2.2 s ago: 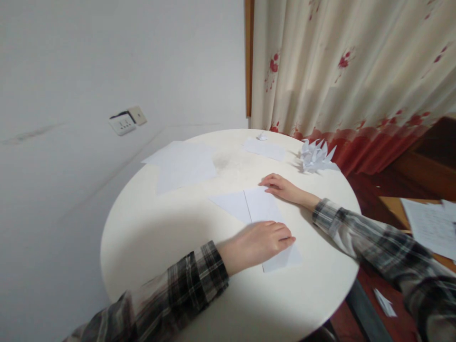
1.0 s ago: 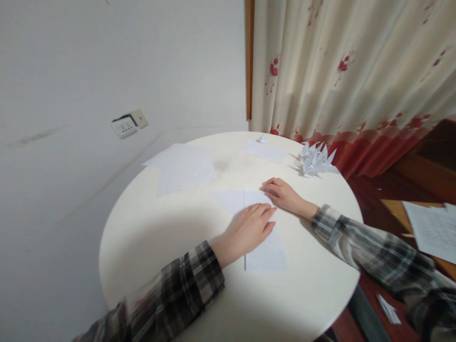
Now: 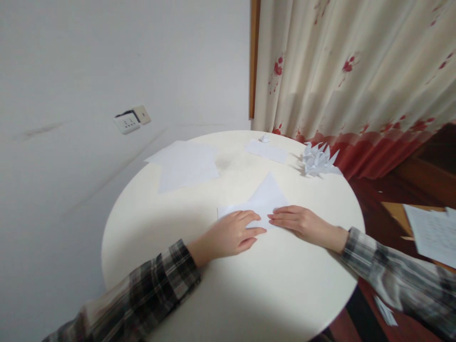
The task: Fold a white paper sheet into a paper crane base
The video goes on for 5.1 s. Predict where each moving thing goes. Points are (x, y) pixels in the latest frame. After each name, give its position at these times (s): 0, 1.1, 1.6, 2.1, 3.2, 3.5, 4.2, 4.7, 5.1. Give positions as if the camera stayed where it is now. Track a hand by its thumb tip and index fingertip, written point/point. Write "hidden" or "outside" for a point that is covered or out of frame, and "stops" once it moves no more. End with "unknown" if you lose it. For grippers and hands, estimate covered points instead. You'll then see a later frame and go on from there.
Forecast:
partly folded white paper sheet: (263, 208) (253, 214) (252, 215) (249, 213) (250, 213) (252, 214) (255, 215) (256, 216) (249, 213)
left hand: (255, 239)/(266, 233) (218, 246)/(233, 243) (200, 253)/(217, 247) (226, 239)/(240, 234) (225, 245)/(242, 239) (225, 244)/(242, 239) (224, 244)/(242, 240) (225, 245)/(242, 239) (234, 251)/(249, 239)
right hand: (285, 225)/(268, 224) (285, 224)/(267, 225) (284, 224)/(267, 225) (270, 233)/(255, 230) (268, 244)/(252, 241) (280, 245)/(263, 242) (305, 248)/(286, 243) (319, 248)/(299, 241) (279, 237)/(263, 230)

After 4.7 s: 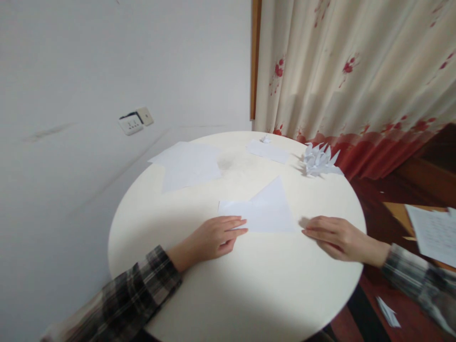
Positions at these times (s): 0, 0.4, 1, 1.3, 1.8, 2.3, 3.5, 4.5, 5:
left hand: (234, 238)/(250, 233) (242, 244)/(256, 233) (238, 241)/(252, 234) (230, 239)/(244, 235) (214, 240)/(230, 236) (195, 247)/(212, 240) (237, 240)/(249, 235) (218, 236)/(232, 232) (214, 235)/(227, 230)
right hand: (319, 240)/(301, 234) (283, 231)/(268, 225) (274, 229)/(257, 224) (276, 227)/(259, 223) (277, 226)/(261, 222) (275, 227)/(259, 223) (273, 237)/(258, 235) (305, 232)/(288, 230) (316, 231)/(299, 227)

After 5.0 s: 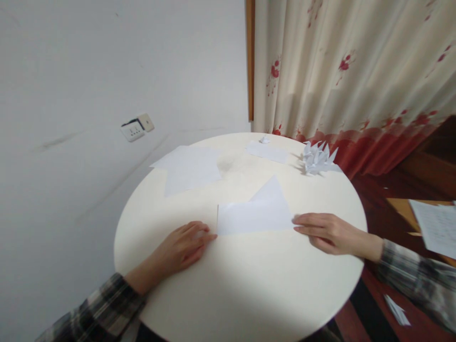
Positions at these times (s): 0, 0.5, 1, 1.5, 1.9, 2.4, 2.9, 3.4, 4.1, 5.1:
partly folded white paper sheet: (259, 213) (258, 218) (250, 226) (248, 231) (252, 234) (248, 245) (242, 245) (242, 243) (242, 219) (240, 218)
left hand: (202, 244)/(216, 238) (199, 240)/(212, 236) (231, 234)/(226, 207) (235, 245)/(235, 213) (222, 268)/(232, 269) (236, 255)/(242, 231) (229, 222)/(228, 205) (222, 216)/(219, 197) (222, 219)/(227, 206) (218, 217)/(222, 213)
right hand: (313, 235)/(294, 232) (314, 237)/(298, 234) (301, 241)/(288, 242) (253, 207)/(244, 200) (265, 199)/(252, 200) (258, 228)/(250, 200) (249, 238)/(236, 219) (249, 236)/(238, 218) (261, 199)/(266, 180) (260, 206)/(260, 205)

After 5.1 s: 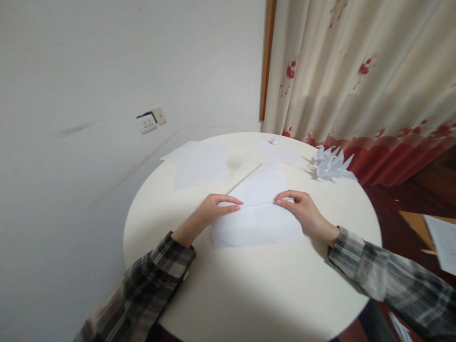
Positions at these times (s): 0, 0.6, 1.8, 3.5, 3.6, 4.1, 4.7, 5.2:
partly folded white paper sheet: (258, 211) (256, 205) (259, 196) (282, 230) (281, 236) (277, 241) (279, 250) (283, 249)
left hand: (239, 208)/(242, 206) (238, 209)/(238, 199) (239, 201)/(224, 175) unknown
right hand: (277, 202)/(276, 201) (277, 206)/(275, 192) (289, 190)/(289, 187) (284, 194)/(287, 195) (280, 200)/(284, 200) (276, 207)/(276, 203) (266, 227)/(254, 222) (271, 226)/(257, 222)

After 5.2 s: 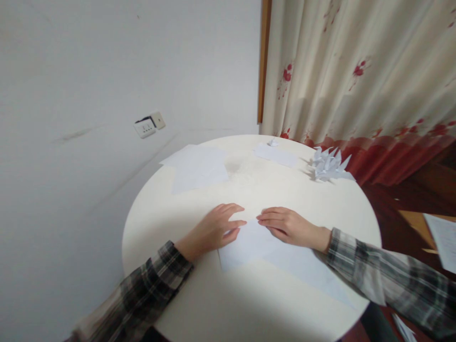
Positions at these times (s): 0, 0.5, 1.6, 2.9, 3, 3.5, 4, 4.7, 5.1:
partly folded white paper sheet: (282, 252) (281, 252) (281, 250) (267, 261) (267, 261) (264, 260) stops
left hand: (236, 228)/(247, 226) (223, 234)/(235, 230) (206, 240)/(219, 237) (242, 230)/(255, 220) (242, 230)/(255, 220) stops
right hand: (270, 229)/(257, 226) (270, 229)/(256, 227) (270, 228)/(257, 225) (270, 225)/(256, 222) (271, 225)/(257, 222) (278, 228)/(264, 226) (285, 231)/(270, 230) (302, 240)/(287, 239) (310, 244)/(294, 242)

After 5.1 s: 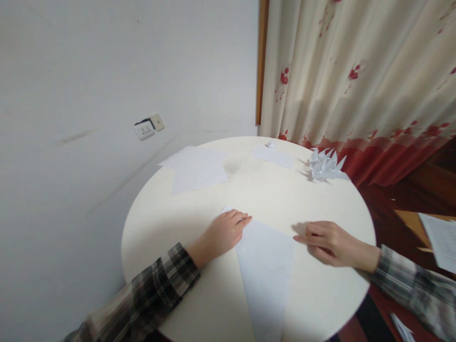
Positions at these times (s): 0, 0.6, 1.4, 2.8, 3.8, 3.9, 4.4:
partly folded white paper sheet: (265, 261) (263, 262) (257, 265) (263, 272) (260, 271) (261, 272) (259, 267)
left hand: (239, 230)/(253, 220) (238, 229)/(253, 221) (250, 231)/(261, 227) (225, 211)/(238, 205) (239, 221)/(251, 215) (235, 218)/(247, 212) (242, 221)/(254, 213)
right hand: (311, 244)/(295, 243) (312, 239)/(303, 244) (272, 236)/(264, 233) (280, 242)/(270, 238) (277, 242)/(268, 238) (278, 243)/(269, 238) (277, 239)/(265, 232)

